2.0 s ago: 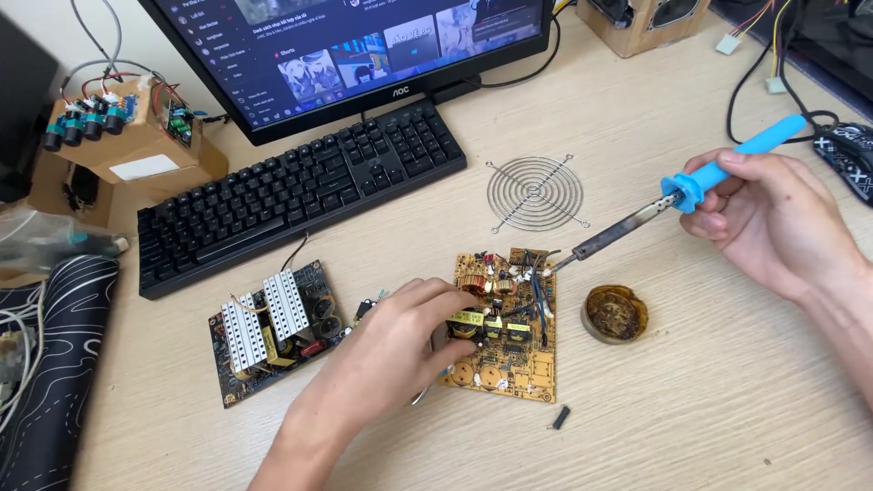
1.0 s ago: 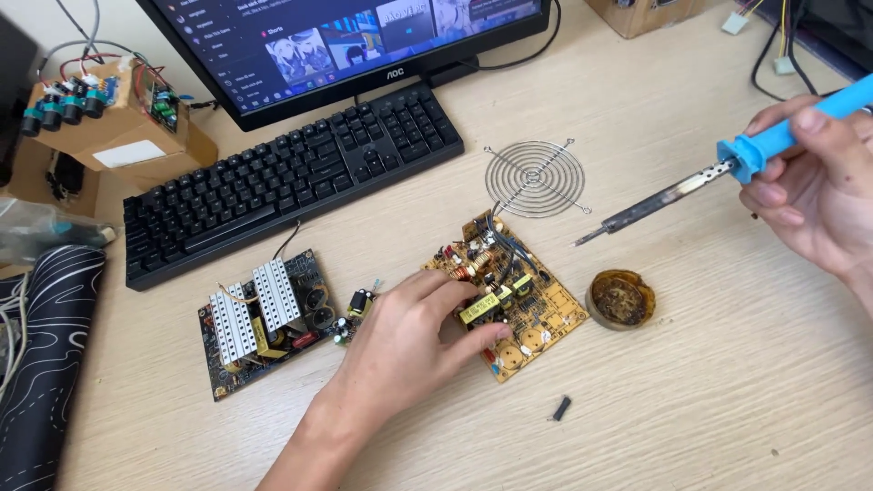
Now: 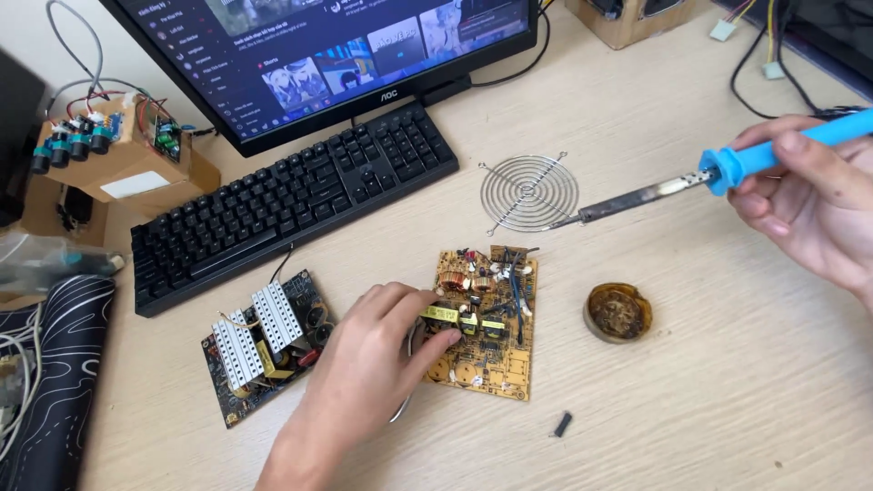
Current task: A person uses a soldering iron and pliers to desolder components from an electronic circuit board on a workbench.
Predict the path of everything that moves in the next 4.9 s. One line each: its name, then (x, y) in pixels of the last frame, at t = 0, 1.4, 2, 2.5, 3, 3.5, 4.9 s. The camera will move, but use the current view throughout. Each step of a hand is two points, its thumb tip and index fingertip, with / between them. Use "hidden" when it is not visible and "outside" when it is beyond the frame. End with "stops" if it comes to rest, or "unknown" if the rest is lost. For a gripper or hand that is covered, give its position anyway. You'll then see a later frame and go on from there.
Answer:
blue-handled soldering iron: (701, 176) (747, 174) (760, 181) (776, 178) (757, 187) (762, 187) (785, 178)
large yellow and green circuit board: (480, 322) (479, 299) (513, 299) (501, 323) (511, 331) (507, 308) (506, 327)
left hand: (455, 336)/(437, 299) (432, 308)/(417, 356) (470, 338)/(460, 307) (469, 332)/(451, 295) (490, 344)/(473, 308) (459, 346)/(465, 322) (442, 375)/(449, 334)
right hand: (776, 139)/(739, 148) (803, 132)/(772, 146) (802, 122)/(773, 147) (816, 117)/(790, 144) (807, 128)/(770, 146) (818, 126)/(773, 151) (806, 193)/(801, 138)

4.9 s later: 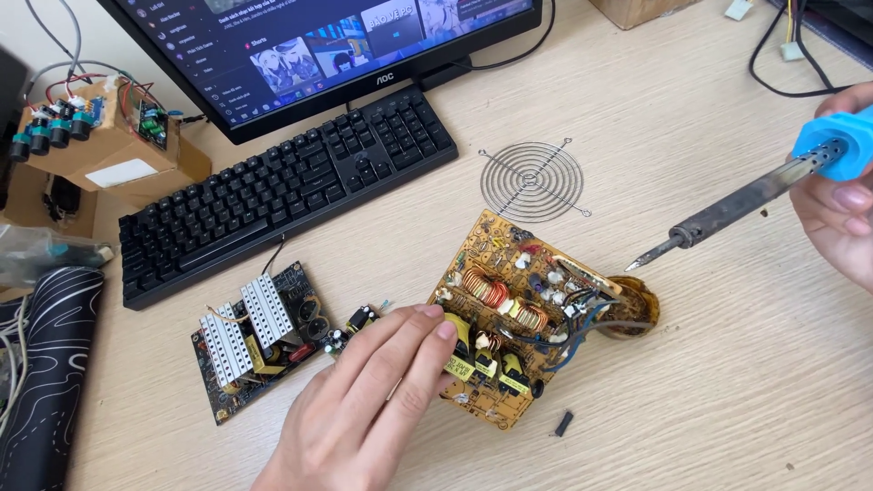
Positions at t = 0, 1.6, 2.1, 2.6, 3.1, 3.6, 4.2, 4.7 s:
blue-handled soldering iron: (810, 161) hidden (781, 180) (696, 202) (654, 224) (653, 229) (658, 212) (651, 213)
large yellow and green circuit board: (510, 319) (493, 335) (492, 343) (481, 326) (501, 379) (507, 370) (509, 322) (496, 312)
left hand: (441, 370)/(448, 326) (417, 331)/(416, 291) (433, 366)/(434, 353) (396, 315)/(409, 318) (412, 375)/(423, 357) (411, 356)/(422, 347) (548, 427)/(419, 277) (539, 409)/(407, 282)

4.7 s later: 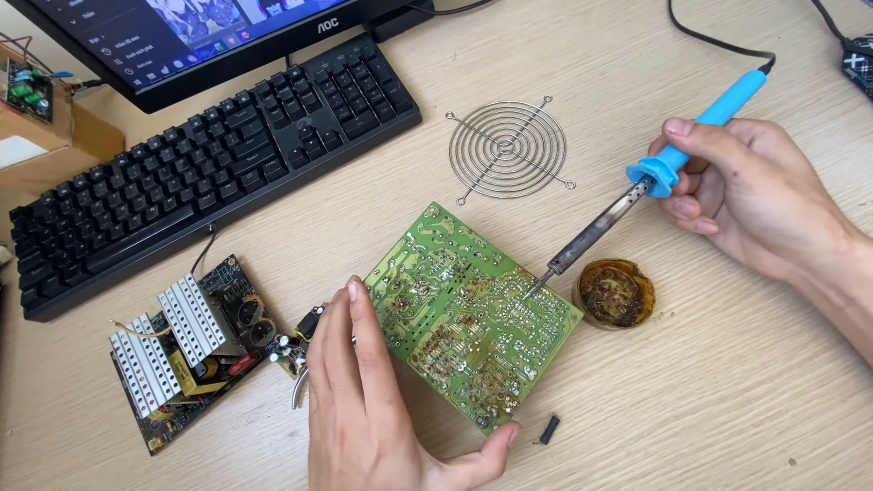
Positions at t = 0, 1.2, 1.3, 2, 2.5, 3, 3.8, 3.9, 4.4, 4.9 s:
blue-handled soldering iron: (640, 190) (649, 189) (652, 187) (651, 189) (654, 189) (656, 186) (657, 186) (657, 185) (657, 187) (652, 174)
right hand: (667, 125)/(657, 165) (682, 123)/(664, 164) (682, 125)/(669, 163) (676, 148)/(673, 168) (682, 147)/(674, 165) (685, 145)/(675, 162) (686, 143)/(678, 163) (685, 145)/(681, 166) (683, 143)/(690, 172) (672, 129)/(674, 153)

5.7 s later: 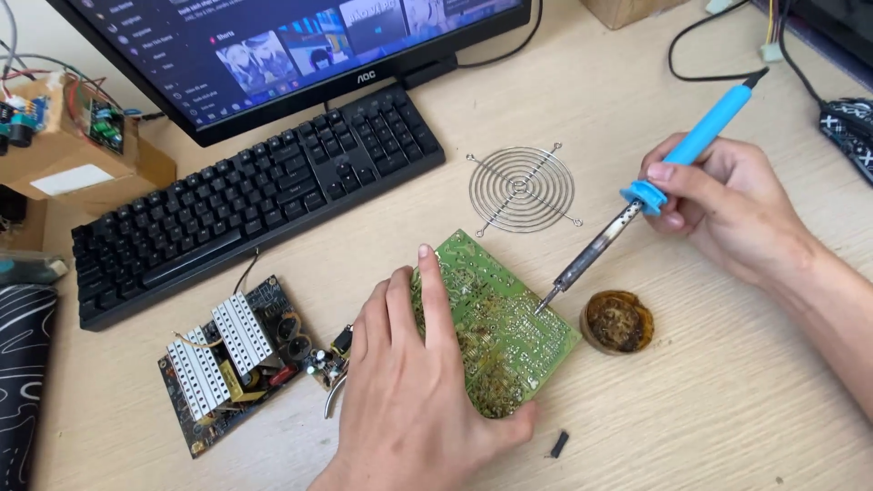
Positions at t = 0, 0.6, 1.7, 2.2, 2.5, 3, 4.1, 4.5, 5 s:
large yellow and green circuit board: (480, 325) (476, 308) (501, 328) (503, 327) (510, 333) stops
left hand: (538, 407)/(423, 248) (532, 386)/(422, 242) (528, 432)/(454, 248) (539, 429)/(453, 251) (534, 441)/(468, 251) (541, 439)/(466, 255) stops
right hand: (650, 171)/(647, 182) (649, 162)/(666, 194) (632, 170)/(647, 193) (643, 170)/(652, 190) (635, 173)/(635, 185) (631, 173)/(636, 186) (646, 169)/(655, 186) (652, 168)/(657, 185) (656, 169)/(663, 188)

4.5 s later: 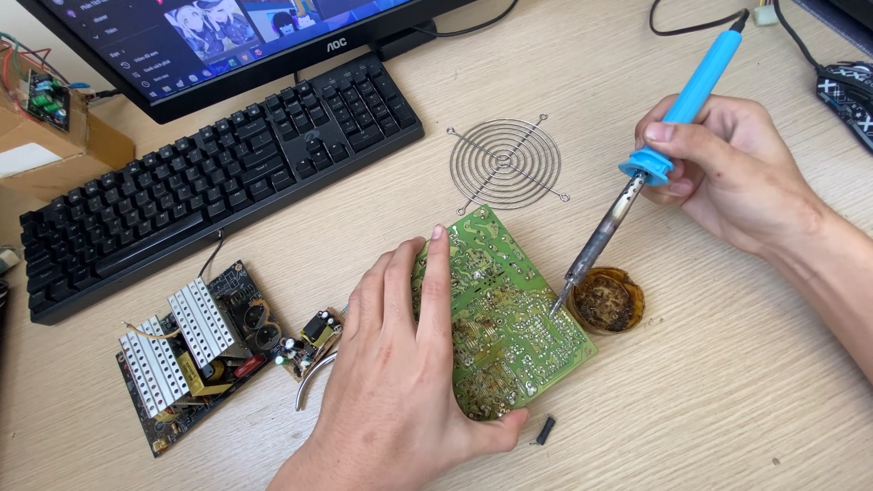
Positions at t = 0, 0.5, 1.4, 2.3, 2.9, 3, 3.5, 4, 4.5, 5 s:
blue-handled soldering iron: (636, 183) (638, 187) (642, 187) (638, 187) (637, 170) stops
large yellow and green circuit board: (495, 314) (496, 314) (495, 314) (495, 313) (483, 285) stops
left hand: (528, 421)/(439, 234) (529, 422)/(439, 234) (530, 420)/(439, 233) (528, 421)/(439, 233) (526, 384)/(434, 213) stops
right hand: (643, 136)/(649, 155) (648, 137)/(655, 158) (654, 137)/(659, 158) (648, 138)/(655, 159) (652, 121)/(664, 144) (653, 117)/(667, 141) (653, 116)/(669, 141) (654, 115)/(674, 142) (655, 115)/(668, 140) (657, 118)/(675, 144)

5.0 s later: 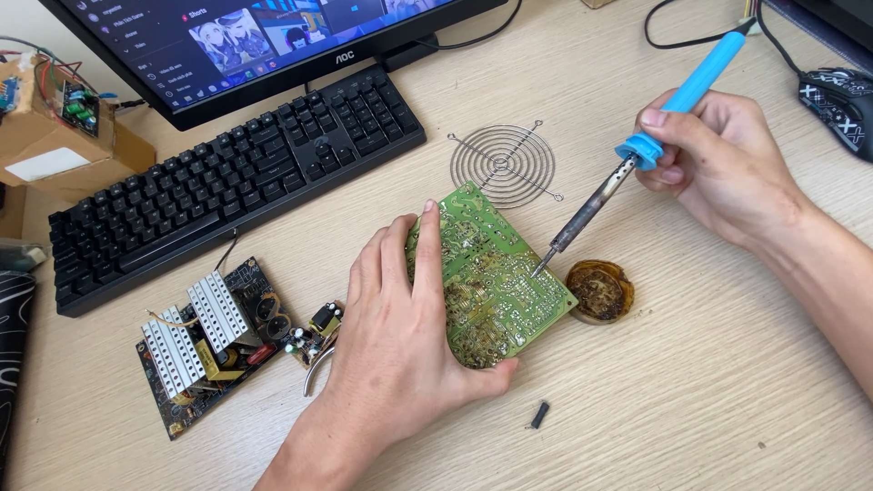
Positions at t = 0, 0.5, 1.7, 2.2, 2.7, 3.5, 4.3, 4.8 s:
blue-handled soldering iron: (628, 165) (631, 181) (640, 176) (643, 179) (644, 187) (643, 190) stops
large yellow and green circuit board: (480, 276) (469, 274) (477, 282) (479, 284) (481, 290) stops
small circuit board with yellow transformer: (315, 331) (315, 331) (315, 331) (315, 331) (315, 331) (315, 331) (321, 331) (327, 270)
left hand: (520, 368)/(432, 207) (526, 350)/(412, 215) (540, 354)/(424, 221) (537, 361)/(426, 225) (536, 385)/(452, 226) (349, 313)/(324, 280) (375, 363)/(317, 316) (311, 275)/(313, 263)
right hand: (641, 119)/(658, 144) (658, 142)/(659, 168) (663, 136)/(672, 165) (665, 138)/(677, 167) (663, 143)/(678, 172) (663, 147)/(678, 177) stops

